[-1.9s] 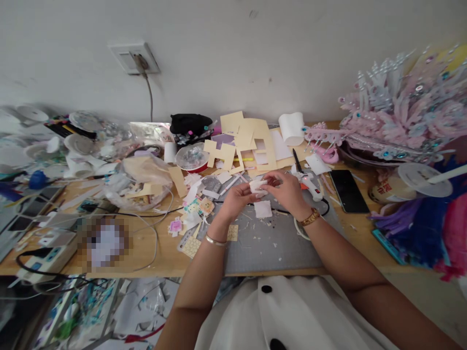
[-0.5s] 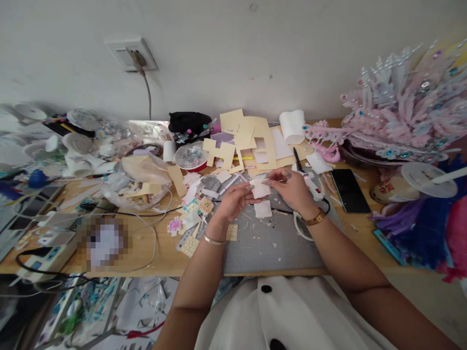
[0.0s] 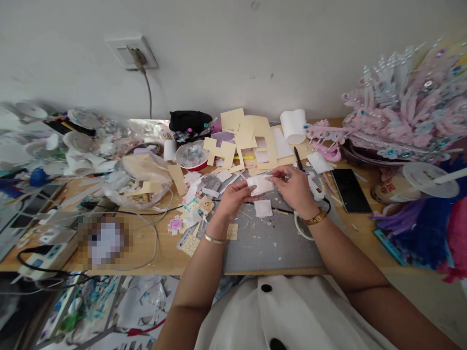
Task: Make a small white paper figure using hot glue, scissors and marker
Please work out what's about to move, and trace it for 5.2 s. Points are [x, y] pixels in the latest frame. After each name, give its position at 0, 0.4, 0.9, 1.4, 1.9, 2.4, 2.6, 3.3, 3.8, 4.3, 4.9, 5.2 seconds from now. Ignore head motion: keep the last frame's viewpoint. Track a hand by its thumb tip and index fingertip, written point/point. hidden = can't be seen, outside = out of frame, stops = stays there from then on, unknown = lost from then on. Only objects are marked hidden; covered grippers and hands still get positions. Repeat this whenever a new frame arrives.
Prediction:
white hot glue gun: [314, 185] [314, 185] [314, 185] [312, 180] [322, 169] [334, 167] [324, 172] [304, 186] [304, 185] [303, 184] [301, 186] [300, 186]
padded white paper square: [258, 187] [250, 182] [252, 183] [259, 186] [270, 189] [277, 181] [270, 183] [265, 190] stops
thin white paper cutout: [263, 183] [266, 178] [270, 177] [270, 177] [270, 177] hidden hidden hidden hidden hidden hidden hidden
left hand: [257, 187]/[260, 183] [251, 184]/[251, 182] [253, 184]/[253, 183] [261, 189]/[260, 186] [274, 193]/[274, 188] [282, 183]/[279, 182] [274, 186]/[270, 186] [268, 193]/[269, 192] [264, 191]/[254, 184] [261, 190]/[257, 184] stops
right hand: [271, 176]/[272, 177] [267, 171]/[265, 171] [328, 175]/[327, 176] [300, 186]/[314, 177] [304, 178]/[329, 162] [308, 177]/[330, 161] [301, 184]/[322, 162] [297, 189]/[318, 164] [297, 188]/[316, 164] [297, 188]/[316, 165] [297, 188]/[312, 164] [299, 187]/[311, 163]

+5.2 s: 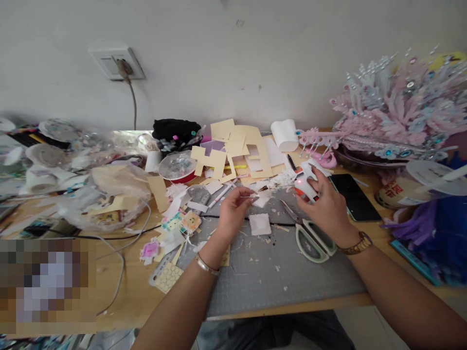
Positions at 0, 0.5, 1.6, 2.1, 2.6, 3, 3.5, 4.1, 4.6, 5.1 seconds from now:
padded white paper square: [261, 198] [260, 197] [255, 195] [253, 193] [253, 191] [255, 193] stops
left hand: [257, 199]/[252, 195] [255, 197]/[250, 193] [250, 194]/[244, 190] [248, 193]/[236, 189] [248, 192]/[246, 186] [249, 192]/[248, 187] stops

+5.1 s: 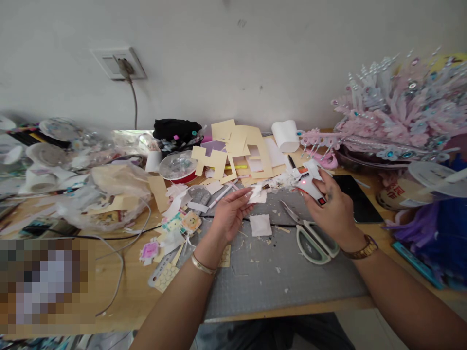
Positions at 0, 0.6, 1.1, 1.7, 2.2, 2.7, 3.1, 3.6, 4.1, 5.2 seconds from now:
left hand: [251, 196]/[250, 190] [255, 195]/[243, 191] [252, 190]/[245, 188] [250, 190]/[240, 189] [249, 190]/[239, 189] [249, 191]/[239, 189] [250, 192]/[240, 189] [253, 193]/[240, 190] [255, 193]/[239, 190] [259, 197]/[250, 191]
right hand: [304, 193]/[314, 168] [303, 194]/[322, 166] [296, 199]/[312, 168] [296, 199]/[311, 169] [298, 197]/[308, 171] [300, 196]/[309, 170] [301, 195]/[311, 168] [303, 194]/[314, 168] [303, 194]/[323, 167] [302, 194]/[324, 165]

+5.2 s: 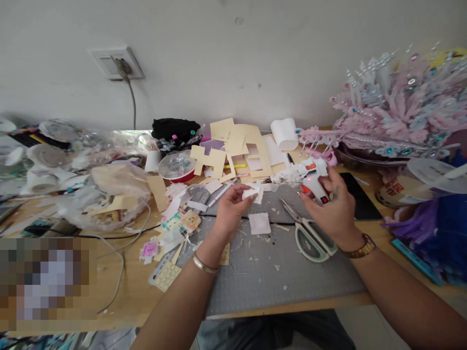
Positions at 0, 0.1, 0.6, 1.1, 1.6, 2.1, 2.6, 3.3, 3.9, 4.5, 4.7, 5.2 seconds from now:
white hot glue gun: [314, 179] [314, 179] [309, 181] [308, 181] [307, 180] [304, 182] [304, 182] [305, 180] stops
left hand: [257, 196]/[248, 190] [257, 195]/[244, 185] [250, 191]/[246, 188] [249, 191]/[243, 189] [255, 195]/[248, 189] [261, 197]/[254, 188] [260, 197]/[253, 188] [259, 195]/[252, 188] [256, 194]/[248, 188] [255, 193]/[246, 188] stops
right hand: [301, 192]/[322, 163] [300, 193]/[321, 163] [297, 194]/[315, 166] [296, 196]/[312, 167] [298, 194]/[314, 166] [297, 194]/[308, 166] [298, 194]/[307, 167] [301, 193]/[310, 167] [302, 192]/[315, 166] stops

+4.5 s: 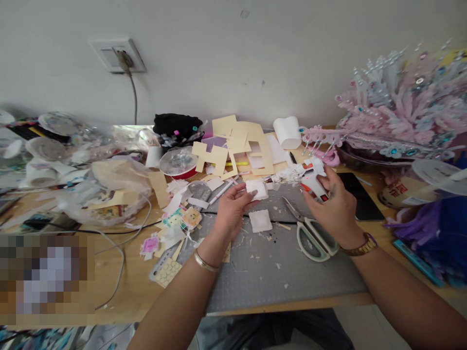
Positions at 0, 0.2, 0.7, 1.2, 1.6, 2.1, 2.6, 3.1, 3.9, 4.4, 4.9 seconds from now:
white hot glue gun: [312, 178] [311, 178] [309, 178] [307, 181] [301, 185] [296, 188] [299, 186] [303, 181] [317, 176] [319, 173] [316, 179]
padded white paper square: [256, 190] [256, 190] [254, 188] [250, 186] [250, 188] [251, 187] [250, 188] [250, 188] [249, 187] [241, 182] [234, 181]
left hand: [258, 191]/[248, 186] [258, 192]/[248, 186] [255, 190]/[247, 185] [254, 188]/[247, 184] [252, 190]/[245, 188] [252, 190]/[243, 188] [252, 189]/[242, 187] [252, 190]/[242, 186] [249, 190]/[242, 187] [241, 186]/[234, 184] [235, 184]/[227, 180]
right hand: [305, 190]/[319, 163] [305, 190]/[318, 164] [304, 190]/[318, 163] [302, 192]/[314, 166] [297, 196]/[308, 166] [295, 196]/[302, 168] [298, 195]/[305, 167] [302, 194]/[311, 165] [305, 190]/[330, 158] [307, 182]/[328, 164] [304, 186]/[319, 171]

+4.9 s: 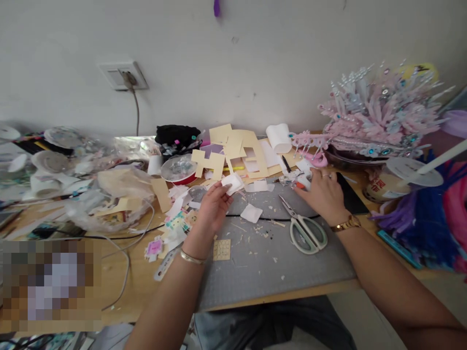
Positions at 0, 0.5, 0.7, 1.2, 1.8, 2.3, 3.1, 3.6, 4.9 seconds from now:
white hot glue gun: [304, 178] hidden hidden hidden hidden [289, 186] stops
padded white paper square: [232, 183] [239, 189] [236, 189] [234, 188] [235, 188] [236, 188] stops
thin white paper cutout: [260, 186] [257, 185] [257, 185] [261, 174] [262, 172] [259, 175] [241, 189] [239, 188] [236, 187]
left hand: [232, 185]/[225, 182] [236, 192]/[232, 183] [235, 191]/[231, 183] [235, 191]/[231, 185] [237, 191]/[233, 185] [238, 191]/[233, 186] [242, 194]/[240, 187] stops
right hand: [296, 186]/[309, 171] [263, 190]/[256, 178] [264, 191]/[260, 181] [264, 176]/[263, 177] [266, 171]/[271, 173] [267, 171]/[270, 174] [247, 188]/[254, 188] [244, 187]/[253, 190] [246, 186]/[260, 184]

